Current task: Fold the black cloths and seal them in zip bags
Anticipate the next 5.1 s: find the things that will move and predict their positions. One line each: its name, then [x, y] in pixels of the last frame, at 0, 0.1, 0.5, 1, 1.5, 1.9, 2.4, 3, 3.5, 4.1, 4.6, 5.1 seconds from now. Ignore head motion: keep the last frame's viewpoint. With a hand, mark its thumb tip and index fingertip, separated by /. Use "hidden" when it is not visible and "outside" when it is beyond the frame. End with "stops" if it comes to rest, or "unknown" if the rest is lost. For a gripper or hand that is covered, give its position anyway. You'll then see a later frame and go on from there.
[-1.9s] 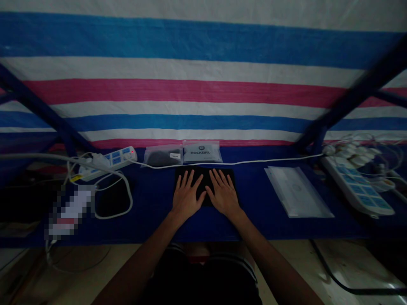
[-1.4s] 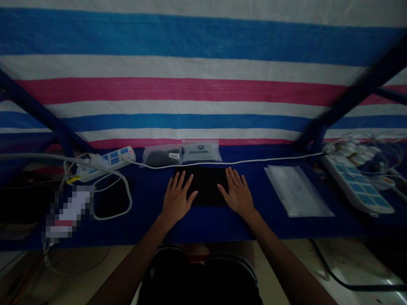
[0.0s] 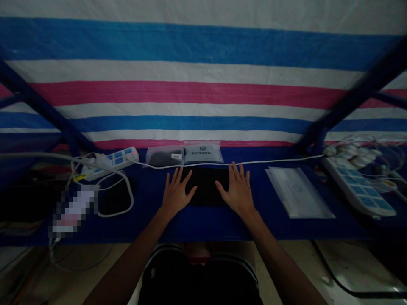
black cloth: [207, 186] [204, 185] [204, 186] [208, 186] [210, 187] [208, 188] [209, 208] [210, 211] [208, 197] [210, 199] stops
left hand: [194, 186]/[191, 171] [194, 187]/[191, 171] [194, 187]/[192, 171] [193, 187]/[190, 171] [193, 188]/[196, 177] [231, 224]/[231, 207] [200, 243]/[217, 225] [197, 229]/[207, 226] [201, 202]/[199, 201] [196, 200]/[194, 194] [192, 195]/[191, 198] [191, 195]/[195, 192]
right hand: [216, 181]/[228, 164] [204, 185]/[213, 165] [203, 188]/[209, 171] [223, 186]/[231, 171] [242, 179]/[243, 168] [249, 177]/[248, 172] [247, 178]/[245, 175] [240, 181]/[237, 182] [228, 212]/[221, 192] [224, 200]/[228, 206] [228, 196]/[232, 203] [229, 194]/[232, 193]

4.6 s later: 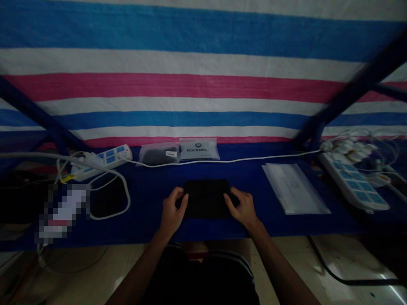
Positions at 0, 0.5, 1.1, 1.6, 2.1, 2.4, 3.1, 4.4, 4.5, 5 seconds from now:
left hand: [188, 194]/[187, 197] [186, 194]/[190, 190] [185, 193]/[191, 191] [187, 194]/[191, 188] [186, 194]/[191, 187] [189, 194]/[191, 183] [194, 197]/[194, 181] [202, 205]/[207, 191] [200, 205]/[207, 191] [203, 195]/[207, 179]
right hand: [224, 194]/[229, 201] [225, 192]/[229, 191] [226, 190]/[221, 190] [224, 191]/[218, 188] [225, 189]/[220, 185] [225, 188]/[221, 183] [226, 187]/[222, 181] [206, 196]/[214, 177] stops

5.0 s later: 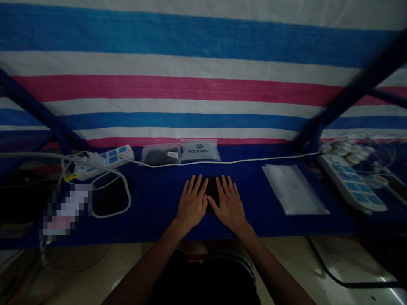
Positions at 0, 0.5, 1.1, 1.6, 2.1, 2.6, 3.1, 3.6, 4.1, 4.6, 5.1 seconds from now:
black cloth: [210, 191] [209, 195] [204, 195] [212, 211] [212, 205] [211, 202] [210, 201] [211, 201] [213, 200] [208, 200] [210, 198]
left hand: [204, 195]/[208, 180] [203, 196]/[209, 182] [206, 216]/[212, 197] [198, 236]/[213, 232] [201, 215]/[204, 212] [201, 202]/[201, 203] [198, 203]/[197, 193] [200, 198]/[198, 190] [200, 195]/[200, 190] [198, 194]/[199, 192] [206, 207]/[213, 192]
right hand: [208, 196]/[217, 178] [215, 195]/[223, 176] [228, 190]/[232, 176] [230, 190]/[230, 179] [230, 211]/[221, 196] [221, 208]/[218, 202] [224, 200]/[226, 206] [224, 196]/[225, 193] [227, 191]/[229, 186] [209, 201]/[209, 185] [209, 201]/[210, 182]

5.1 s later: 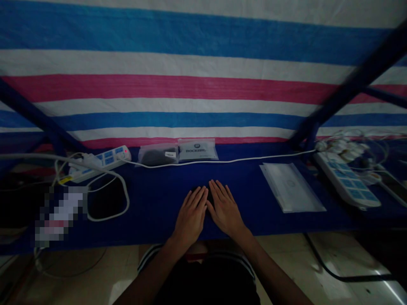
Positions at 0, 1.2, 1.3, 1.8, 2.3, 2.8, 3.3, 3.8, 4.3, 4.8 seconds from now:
frosted zip bag with logo: [291, 187] [291, 187] [289, 187] [295, 183] [216, 184] [166, 209] [166, 211] [165, 205] [165, 205] [168, 201]
left hand: [205, 207]/[211, 191] [202, 206]/[204, 189] [201, 207]/[202, 194] [200, 209]/[205, 205] [193, 207]/[198, 200] [158, 195]/[156, 191] [184, 211]/[180, 194] [183, 206]/[181, 190] [178, 205]/[182, 205] [182, 199]/[185, 199]
right hand: [207, 200]/[208, 182] [303, 191]/[315, 196] [304, 194]/[316, 199] [322, 185]/[325, 188] [246, 190]/[244, 197] [188, 224]/[186, 224] [201, 210]/[197, 203] [208, 204]/[212, 192] [205, 205]/[208, 188] [205, 201]/[208, 186]

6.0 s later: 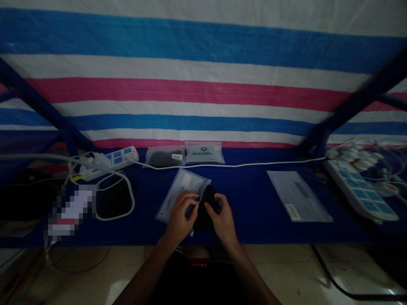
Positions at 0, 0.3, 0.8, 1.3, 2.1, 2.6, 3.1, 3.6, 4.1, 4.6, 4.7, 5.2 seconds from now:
black cloth: [205, 208] [204, 206] [204, 209] [203, 204] [208, 206] [206, 208] [204, 205] [205, 198] hidden hidden hidden hidden
frosted zip bag with logo: [184, 199] [184, 197] [187, 196] [191, 189] [200, 191] [201, 193] [202, 191] [202, 192] [204, 193] [203, 192] stops
left hand: [195, 205]/[200, 206] [195, 204]/[199, 206] [195, 203]/[198, 206] [196, 203]/[198, 205] [201, 211]/[204, 208] [191, 209]/[190, 208] [187, 205]/[188, 193] [184, 202]/[187, 204] [185, 205]/[189, 206] [184, 207]/[185, 198] [178, 204]/[179, 200] [185, 205]/[185, 210]
right hand: [207, 202]/[212, 197] [205, 201]/[209, 199] [202, 215]/[213, 213] [194, 210]/[198, 213] [221, 209]/[216, 194] [220, 208]/[221, 206] [222, 207]/[222, 207] [222, 205]/[222, 206] [223, 207]/[225, 209] [222, 203]/[223, 199] [220, 204]/[223, 195] [227, 206]/[227, 202]

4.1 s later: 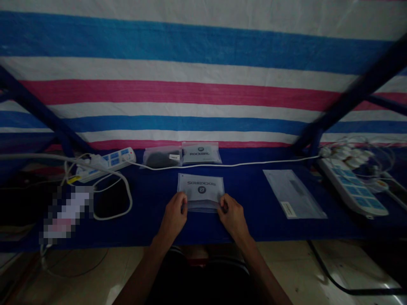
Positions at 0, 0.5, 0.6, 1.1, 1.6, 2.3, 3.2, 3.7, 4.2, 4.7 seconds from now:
frosted zip bag with logo: [201, 192] [200, 191] [200, 190] [201, 189] [204, 189] [204, 189] [201, 187] [195, 188] [189, 190] [183, 191]
left hand: [183, 204]/[187, 205] [181, 206]/[182, 197] [175, 204]/[176, 200] [182, 205]/[183, 210] [188, 208]/[188, 216] [189, 209]/[191, 216] [190, 209]/[188, 216] [188, 211]/[184, 219] [186, 213]/[181, 221] [181, 214]/[177, 224]
right hand: [220, 206]/[222, 208] [219, 202]/[220, 198] [217, 203]/[219, 194] [224, 205]/[223, 201] [193, 219]/[191, 216] [195, 219]/[194, 217] [197, 213]/[196, 214] [201, 210]/[200, 211] [207, 198]/[210, 200] [206, 196]/[214, 181]

